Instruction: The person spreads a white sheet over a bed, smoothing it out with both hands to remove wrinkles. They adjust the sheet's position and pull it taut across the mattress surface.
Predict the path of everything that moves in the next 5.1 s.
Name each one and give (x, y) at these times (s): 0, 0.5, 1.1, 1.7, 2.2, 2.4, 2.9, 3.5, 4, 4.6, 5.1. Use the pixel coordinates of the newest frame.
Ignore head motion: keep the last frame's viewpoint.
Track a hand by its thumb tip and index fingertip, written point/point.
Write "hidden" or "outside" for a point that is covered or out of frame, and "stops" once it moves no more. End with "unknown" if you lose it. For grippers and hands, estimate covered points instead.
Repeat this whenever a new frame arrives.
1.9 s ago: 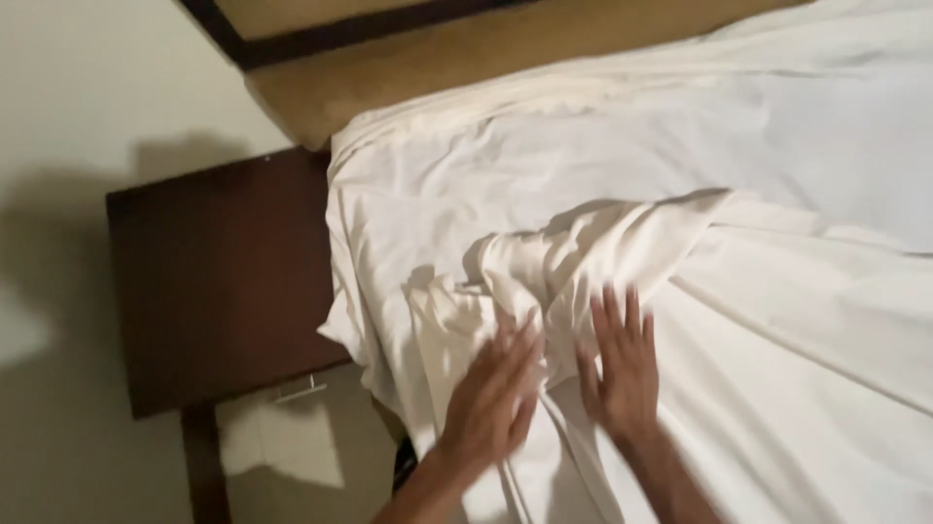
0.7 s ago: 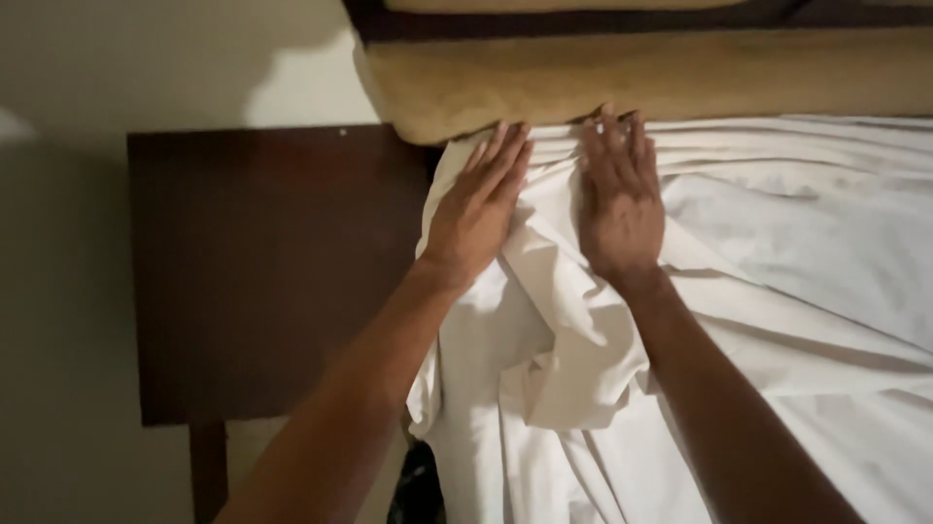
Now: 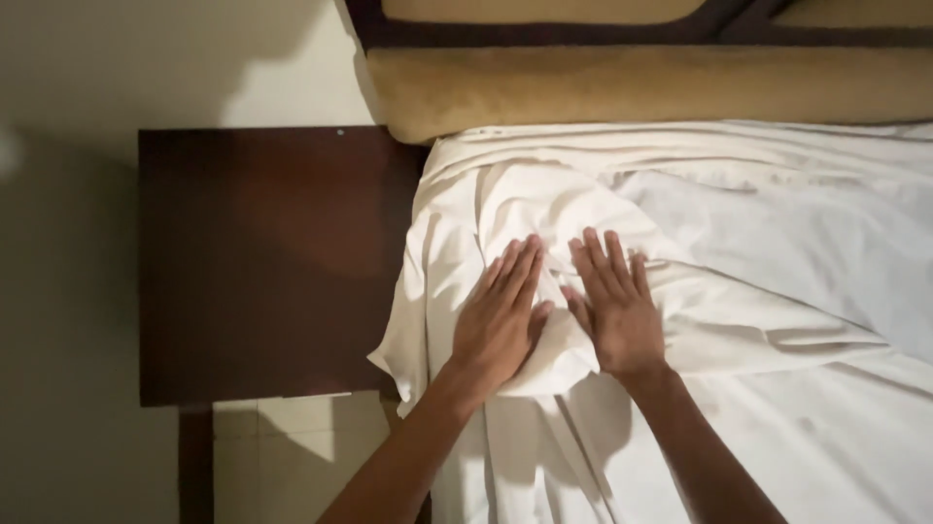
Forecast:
white top sheet: (729, 378) (770, 381) (773, 387) (744, 477) outside outside outside outside outside outside outside
left hand: (551, 304)/(537, 246) (526, 174)/(534, 124) (570, 168)/(581, 118) (524, 303)/(528, 259) (485, 338)/(488, 289) (477, 362)/(462, 306) (524, 492)/(520, 431) (445, 490)/(464, 444) outside/(470, 513) outside outside
right hand: (567, 293)/(578, 241) (603, 155)/(603, 123) (623, 161)/(640, 120) (559, 365)/(573, 325) (519, 405)/(536, 353) (553, 455)/(588, 398) outside outside outside outside outside

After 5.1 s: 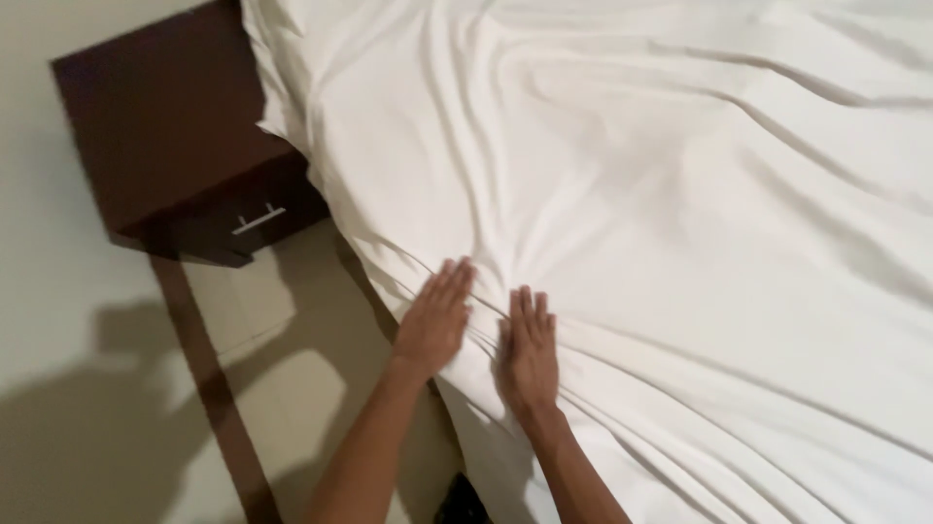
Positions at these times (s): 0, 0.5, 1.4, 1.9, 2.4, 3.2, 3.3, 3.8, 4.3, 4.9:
white top sheet: (656, 218) (671, 272) (657, 310) (662, 316) (682, 379) (743, 455) (753, 471) outside outside outside
left hand: (472, 305)/(471, 267) (568, 420)/(566, 377) (472, 429)/(484, 403) (417, 444)/(439, 416) outside/(583, 512) outside/(603, 512) outside/(607, 523) outside outside outside
right hand: (505, 323)/(516, 293) (609, 430)/(629, 398) (513, 466)/(519, 432) (467, 485)/(470, 451) outside outside outside outside outside outside

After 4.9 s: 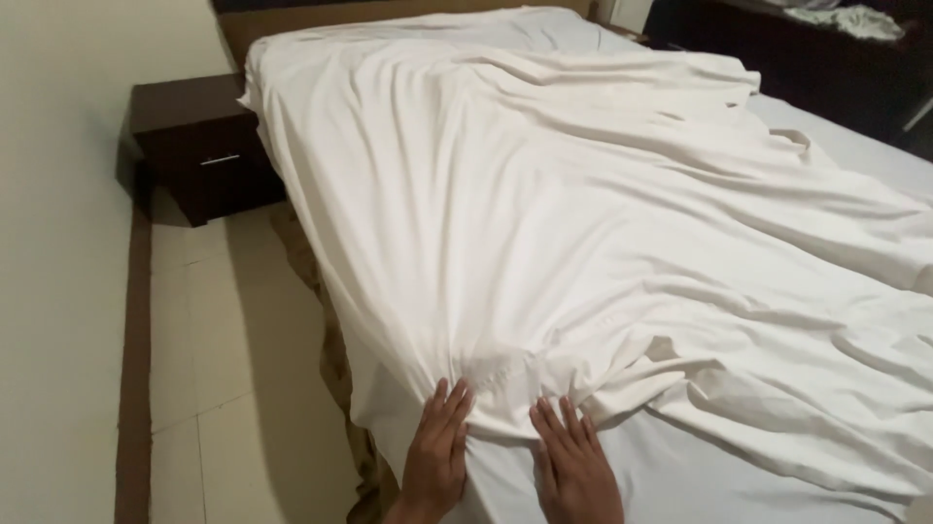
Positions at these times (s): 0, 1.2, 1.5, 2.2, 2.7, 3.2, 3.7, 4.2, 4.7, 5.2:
white top sheet: (569, 218) (595, 182) (572, 138) (587, 178) (615, 208) (632, 246) (583, 290) (573, 347) (584, 369) (615, 328)
left hand: (463, 425)/(472, 394) (577, 238)/(576, 210) (559, 220)/(562, 204) (607, 267)/(598, 224) (608, 320)/(602, 290) (610, 423)/(606, 384) (601, 515)/(603, 467) outside outside outside
right hand: (537, 450)/(536, 414) (648, 230)/(646, 206) (622, 218)/(622, 202) (611, 284)/(611, 255) (622, 323)/(619, 295) (625, 428)/(625, 388) (619, 519)/(621, 471) outside outside outside

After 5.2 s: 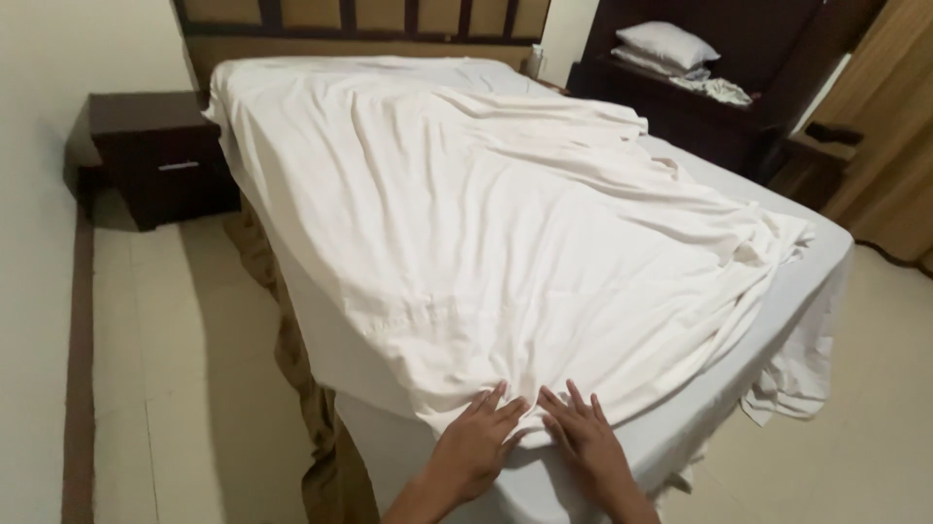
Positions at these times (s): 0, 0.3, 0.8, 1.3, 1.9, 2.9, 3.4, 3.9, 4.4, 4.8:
white top sheet: (488, 226) (499, 217) (506, 213) (502, 236) (489, 241) (490, 245) (480, 254) (495, 273) (503, 262) (503, 259)
left hand: (522, 438)/(524, 403) (527, 287)/(527, 271) (508, 307)/(508, 291) (512, 340)/(513, 325) (526, 412)/(523, 370) (506, 406)/(504, 380) (520, 518)/(525, 479) outside/(502, 513) (514, 374)/(495, 337) (501, 370)/(498, 343)
right hand: (548, 423)/(540, 399) (552, 289)/(544, 280) (543, 300)/(544, 285) (536, 348)/(531, 327) (532, 393)/(539, 351) (537, 407)/(535, 384) (579, 487)/(582, 446) (562, 522)/(569, 475) (542, 375)/(559, 348) (537, 368)/(567, 346)

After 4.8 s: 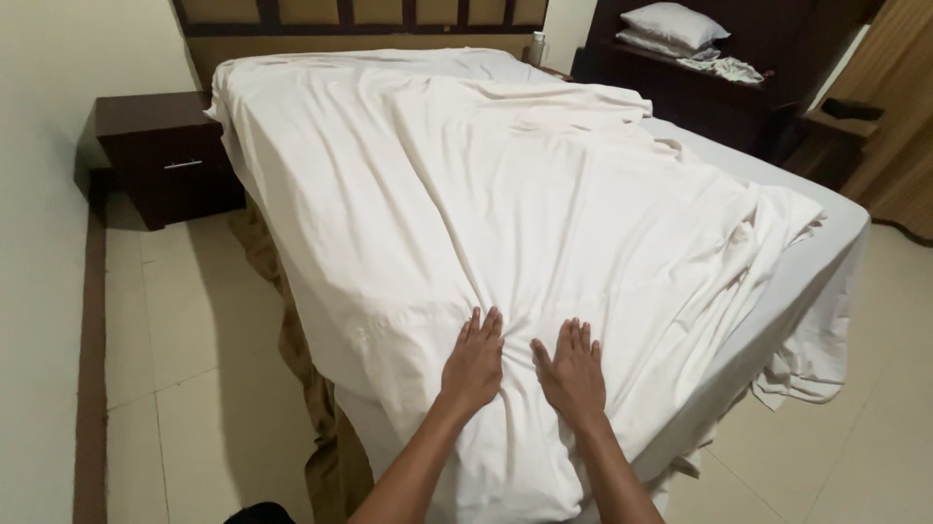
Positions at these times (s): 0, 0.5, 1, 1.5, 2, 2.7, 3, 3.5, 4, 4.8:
white top sheet: (503, 233) (505, 236) (496, 225) (503, 224) (501, 220) (532, 220) (534, 211) (546, 230) (515, 234) (512, 249)
left hand: (501, 345)/(498, 319) (499, 344)/(496, 322) (496, 345)/(494, 323) (494, 347)/(485, 321) (489, 338)/(484, 314) (573, 340)/(561, 312) (585, 331)/(572, 304) (519, 324)/(504, 296) (491, 340)/(489, 315) (537, 424)/(532, 392)
right hand: (538, 344)/(570, 322) (532, 352)/(570, 328) (531, 356)/(567, 331) (551, 361)/(557, 338) (524, 375)/(551, 341) (616, 353)/(614, 325) (625, 350)/(621, 320) (590, 338)/(599, 310) (519, 350)/(519, 328) (575, 424)/(572, 395)

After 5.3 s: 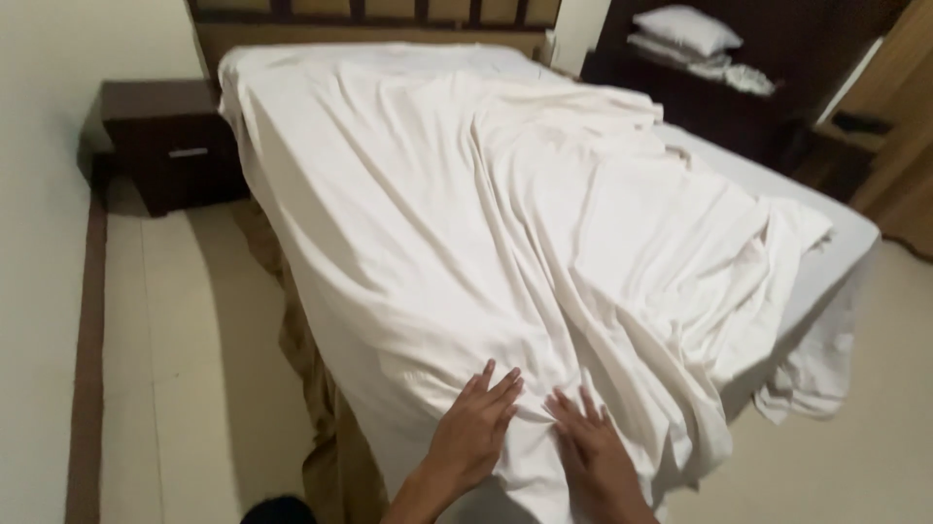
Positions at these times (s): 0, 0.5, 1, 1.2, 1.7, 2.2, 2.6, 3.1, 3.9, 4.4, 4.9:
white top sheet: (518, 240) (531, 207) (525, 221) (529, 219) (523, 211) (520, 225) (514, 233) (509, 226) (520, 223) (534, 204) (537, 219)
left hand: (510, 403)/(518, 375) (563, 305)/(563, 285) (532, 293)/(533, 266) (537, 338)/(542, 315) (530, 329)/(531, 303) (513, 402)/(522, 372) (494, 463)/(499, 424) (527, 383)/(522, 346) (526, 296)/(536, 271) (537, 273)/(542, 257) (540, 296)/(544, 277)
right hand: (556, 426)/(550, 399) (599, 312)/(607, 295) (591, 300)/(601, 275) (546, 348)/(559, 320) (551, 339)/(558, 311) (545, 401)/(544, 370) (529, 494)/(531, 454) (549, 393)/(558, 361) (587, 311)/(586, 293) (572, 289)/(582, 274) (545, 309)/(553, 282)

